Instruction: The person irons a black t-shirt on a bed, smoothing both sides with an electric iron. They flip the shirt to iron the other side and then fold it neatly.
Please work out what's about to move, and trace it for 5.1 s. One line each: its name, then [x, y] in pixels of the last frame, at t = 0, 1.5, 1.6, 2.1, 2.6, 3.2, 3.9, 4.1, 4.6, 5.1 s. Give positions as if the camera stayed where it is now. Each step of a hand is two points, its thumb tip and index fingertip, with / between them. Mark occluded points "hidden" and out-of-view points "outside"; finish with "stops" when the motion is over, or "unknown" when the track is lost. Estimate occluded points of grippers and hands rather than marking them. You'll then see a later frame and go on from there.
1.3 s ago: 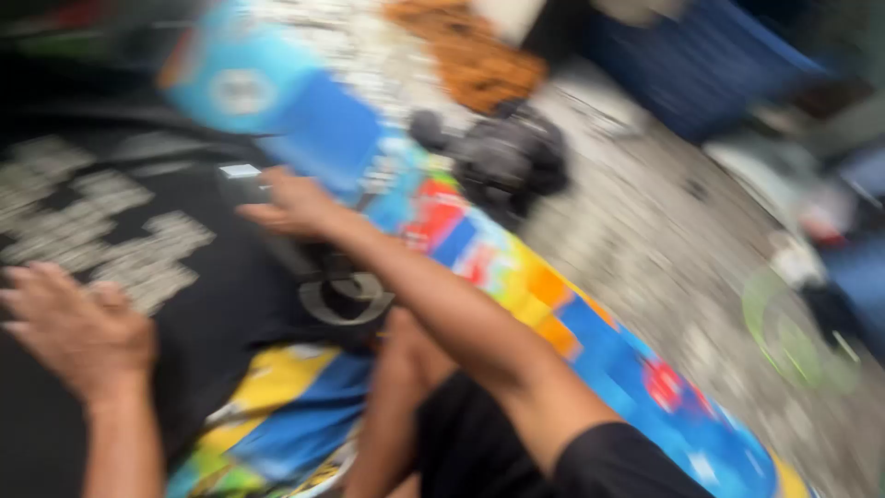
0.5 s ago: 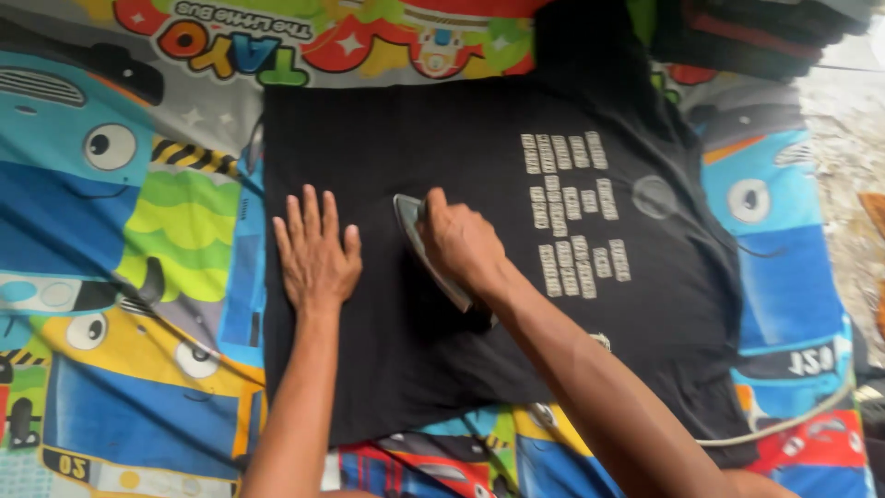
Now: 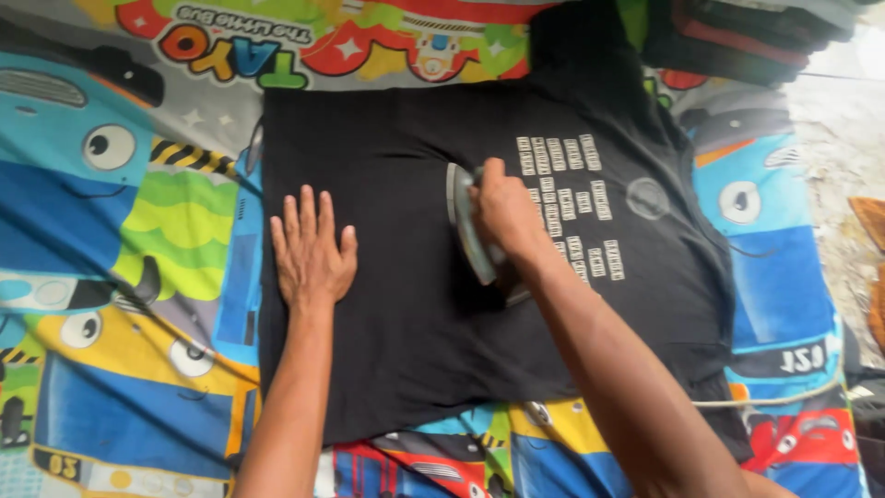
grey electric iron: [484, 232] [688, 278] [702, 295] [699, 319] [698, 284] [733, 311] [729, 270] [727, 250] [735, 229] [705, 190]
left hand: [350, 231]/[326, 196] [363, 234]/[326, 199] [366, 234]/[330, 200] [475, 236]/[458, 197] [495, 255]/[477, 217] [495, 260]/[472, 218] [672, 172]/[680, 162] [667, 163]/[679, 150] [674, 170]/[693, 149] [664, 157]/[688, 130]
right hand: [473, 190]/[489, 182] [694, 231]/[714, 235] [708, 255]/[736, 244] [707, 283]/[723, 296] [710, 249]/[724, 265] [743, 277]/[756, 293] [724, 255]/[741, 264] [724, 227]/[734, 245] [737, 207]/[742, 230] [704, 156]/[716, 170]

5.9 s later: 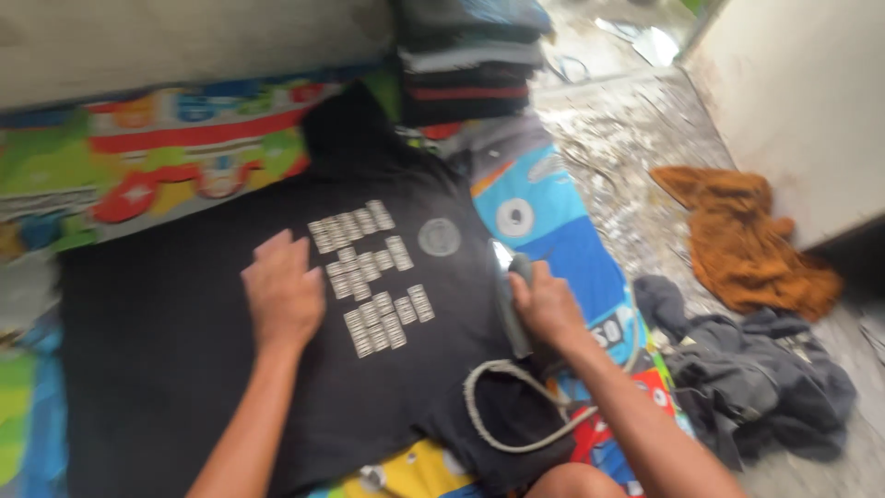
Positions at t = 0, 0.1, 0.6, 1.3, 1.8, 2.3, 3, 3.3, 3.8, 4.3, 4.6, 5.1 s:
grey electric iron: [523, 302] [513, 297] [203, 394] [366, 284] [238, 260] [368, 212] [337, 207] [245, 261] [97, 281] [119, 285] [192, 261] [326, 212]
left hand: [314, 266]/[302, 238] [227, 314]/[203, 285] [155, 390]/[125, 362] [136, 340]/[95, 317] [144, 279]/[118, 260] [138, 277]/[112, 257] [138, 276]/[108, 255] [94, 275]/[85, 253] [76, 277]/[69, 253] [74, 275]/[70, 254] [92, 274]/[71, 258] [95, 276]/[73, 260]
right hand: [512, 275]/[534, 280] [501, 271]/[529, 272] [158, 391]/[199, 374] [332, 262]/[364, 250] [210, 240]/[239, 230] [344, 176]/[376, 177] [320, 179]/[349, 176] [217, 230]/[253, 224] [40, 247]/[85, 254] [55, 254]/[108, 253] [148, 228]/[193, 225] [296, 168]/[331, 172]

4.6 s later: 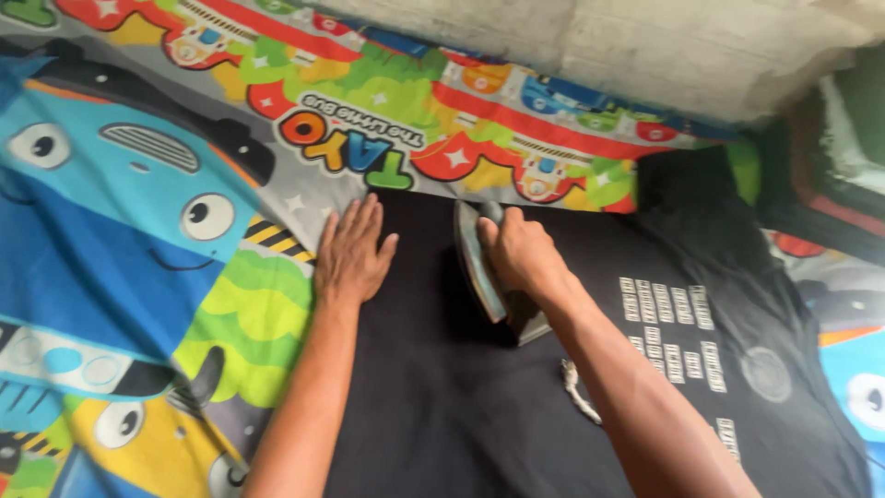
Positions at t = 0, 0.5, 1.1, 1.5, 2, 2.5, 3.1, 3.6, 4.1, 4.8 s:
grey electric iron: [495, 273] [633, 284] [615, 296] [413, 380] [401, 301] [438, 445] outside outside outside [406, 496]
left hand: [395, 235]/[378, 206] [394, 237]/[374, 206] [387, 275]/[368, 235] [359, 390]/[343, 342] [355, 393]/[339, 344] [364, 468]/[342, 411] outside outside outside [345, 476]/[336, 431]
right hand: [482, 222]/[508, 234] [636, 226]/[659, 245] [621, 251]/[636, 270] [386, 349]/[419, 343] [379, 248]/[410, 257] [415, 390]/[447, 395] [386, 453]/[416, 451] [362, 493]/[397, 489] [340, 477]/[372, 475] [386, 459]/[398, 445]

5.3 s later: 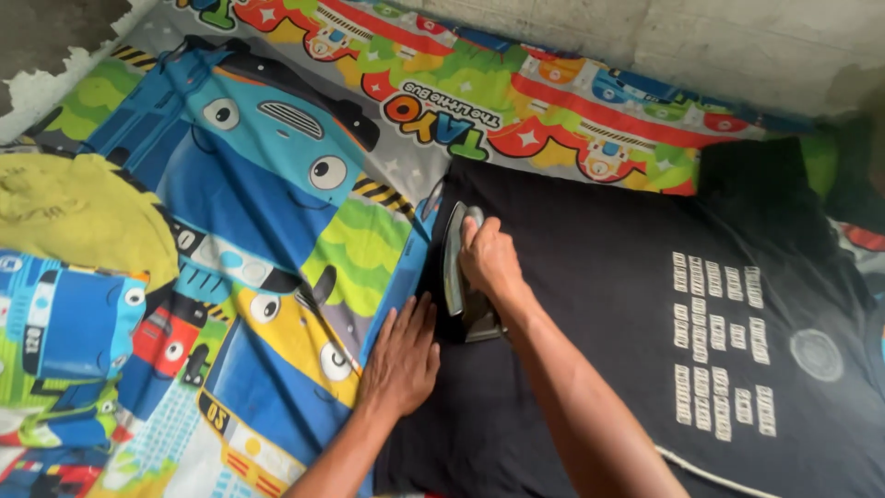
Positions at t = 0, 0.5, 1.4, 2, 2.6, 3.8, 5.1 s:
grey electric iron: [472, 270] [498, 232] [650, 245] [808, 311] [833, 304] [860, 420] [559, 497]
left hand: [436, 347]/[436, 304] [440, 196]/[450, 177] [483, 203]/[465, 178] [476, 201]/[463, 173] [642, 247]/[625, 211] [510, 382]/[486, 345] [418, 421]/[394, 432]
right hand: [467, 221]/[482, 234] [495, 184]/[506, 210] [652, 200]/[662, 221] [825, 267]/[845, 285] [850, 256]/[871, 263] [854, 443]/outside [528, 478]/[557, 456]

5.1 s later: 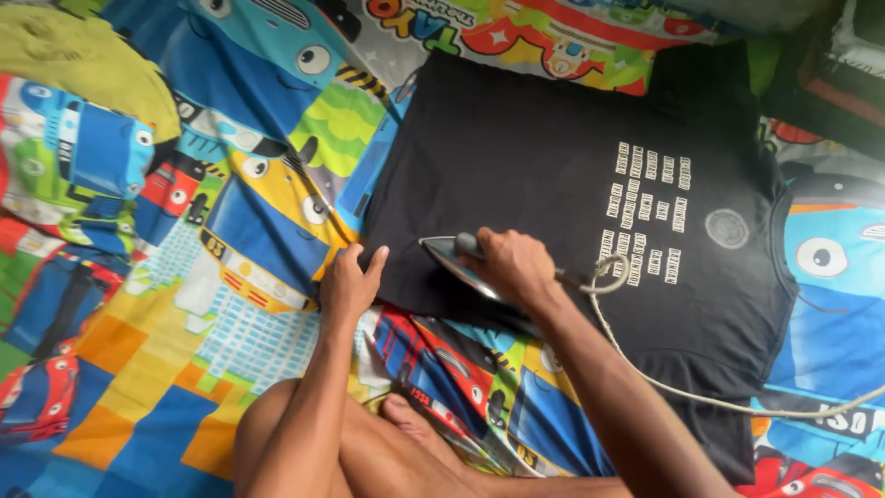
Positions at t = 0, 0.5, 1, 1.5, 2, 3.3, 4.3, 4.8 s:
black printed t-shirt: [574, 208] [574, 208] [574, 208] [574, 208] [574, 208] [577, 187] [539, 279] [504, 274]
grey electric iron: [481, 270] [476, 272] [570, 308] [713, 336] [764, 327] [859, 400] stops
left hand: [384, 244]/[365, 258] [382, 256]/[355, 248] [378, 280]/[352, 268] [383, 276]/[350, 244] [551, 270]/[540, 234] [382, 234]/[397, 232] [388, 212]/[380, 211] [383, 167]/[363, 141]
right hand: [461, 265]/[488, 255] [459, 273]/[480, 258] [572, 320]/[590, 300] [715, 328]/[735, 324] [776, 319]/[800, 318] [830, 387]/[825, 369] [784, 245]/[768, 229] [746, 179]/[772, 170]

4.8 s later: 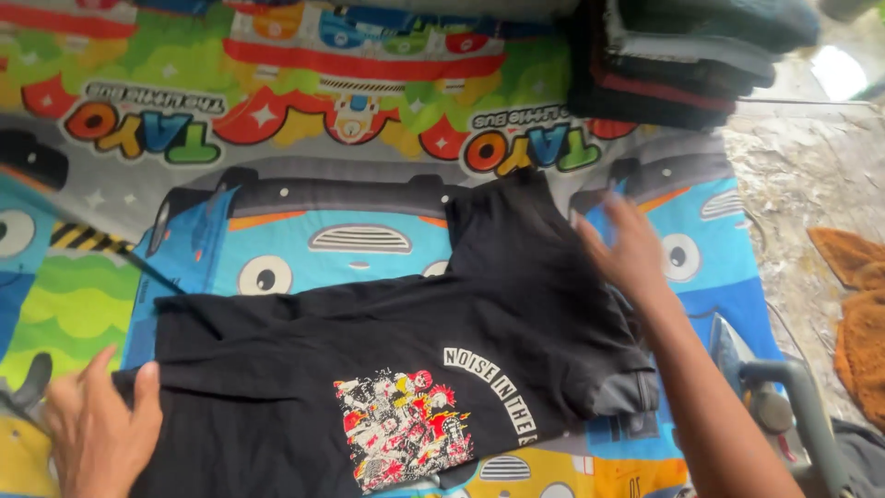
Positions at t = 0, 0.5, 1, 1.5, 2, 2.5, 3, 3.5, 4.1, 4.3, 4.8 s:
black printed t-shirt: [394, 367] [413, 364] [426, 406] [438, 403] [445, 387] [446, 391] [430, 400] [411, 411] [414, 393] [414, 400] [419, 216]
left hand: [151, 375]/[112, 348] [183, 444]/[137, 440] [161, 443]/[114, 441] [146, 406]/[139, 415] [160, 355]/[157, 342] [209, 471]/[175, 461] [189, 491]/[155, 484] [155, 457]/[131, 446] [215, 360]/[187, 380] [224, 354]/[195, 361] [75, 306]/[41, 278]
right hand: [579, 222]/[601, 201] [645, 349]/[667, 333] [531, 375]/[529, 357] [465, 345]/[472, 348] [467, 320]/[496, 326] outside outside [632, 369]/[631, 355] [579, 224]/[593, 235] [563, 233]/[592, 218] [835, 114]/[863, 70]

